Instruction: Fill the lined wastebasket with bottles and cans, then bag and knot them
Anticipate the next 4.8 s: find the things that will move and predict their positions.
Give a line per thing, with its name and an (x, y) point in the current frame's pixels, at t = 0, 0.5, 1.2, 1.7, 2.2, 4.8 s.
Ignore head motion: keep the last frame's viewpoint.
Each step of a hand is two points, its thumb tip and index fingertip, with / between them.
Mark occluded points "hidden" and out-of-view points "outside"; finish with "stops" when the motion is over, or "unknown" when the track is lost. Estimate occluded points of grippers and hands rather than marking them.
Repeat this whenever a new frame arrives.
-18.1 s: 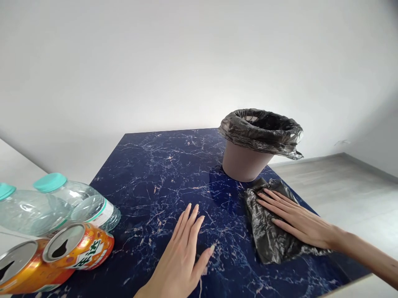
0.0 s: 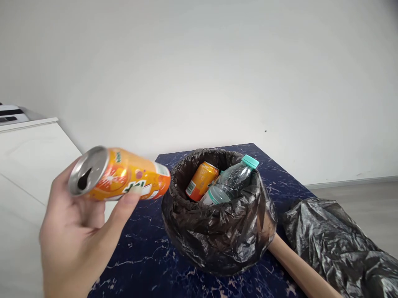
mauve plastic wastebasket: hidden (217, 221) (219, 220) (209, 237) stops
black bin liner: hidden (217, 220) (219, 217) (214, 207) (212, 183) (223, 203)
orange soda can: (121, 175) (203, 173) (199, 180) stops
left hand: (137, 186)/(99, 156) (218, 178)/(205, 144) (171, 172)/(165, 166) (165, 152)/(160, 144) (152, 128)/(143, 119) (121, 195)/(117, 193)

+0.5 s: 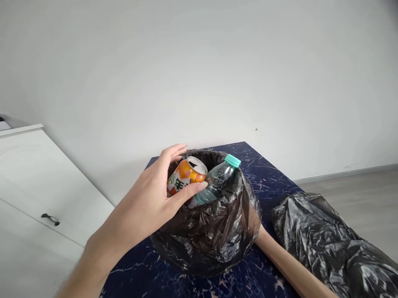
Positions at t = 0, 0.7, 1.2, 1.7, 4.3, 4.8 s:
mauve plastic wastebasket: (206, 223) (207, 223) (186, 243) stops
black bin liner: (206, 222) (209, 219) (197, 211) (192, 187) (209, 205) (205, 210)
left hand: (198, 182)/(186, 148) (154, 178)/(151, 171) (144, 158)/(142, 150) (127, 135)/(120, 125) (101, 204)/(99, 202) outside/(162, 278)
right hand: (230, 201)/(223, 193) (242, 191)/(237, 189) (246, 164)/(249, 156) (254, 97)/(263, 91) unknown

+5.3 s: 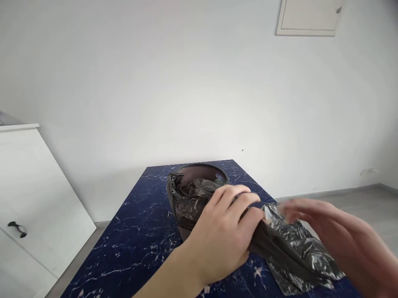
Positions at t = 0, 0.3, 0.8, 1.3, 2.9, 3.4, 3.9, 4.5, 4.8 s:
black bin liner: (208, 203) (201, 202) (206, 195) (201, 186) (195, 188) (199, 210) (205, 209) (200, 185) (200, 191)
left hand: (257, 228)/(265, 223) (256, 223)/(264, 221) (188, 173)/(185, 171) (182, 164)/(172, 170) (151, 173)/(148, 167) (159, 192)/(167, 195) (174, 187)/(173, 180) (186, 159)/(187, 153) (183, 169)/(173, 157)
right hand: (292, 270)/(294, 198) (238, 228)/(245, 168) (236, 183)/(220, 197) (242, 167)/(239, 187) (249, 143)/(241, 163) (272, 277)/(253, 284) unknown

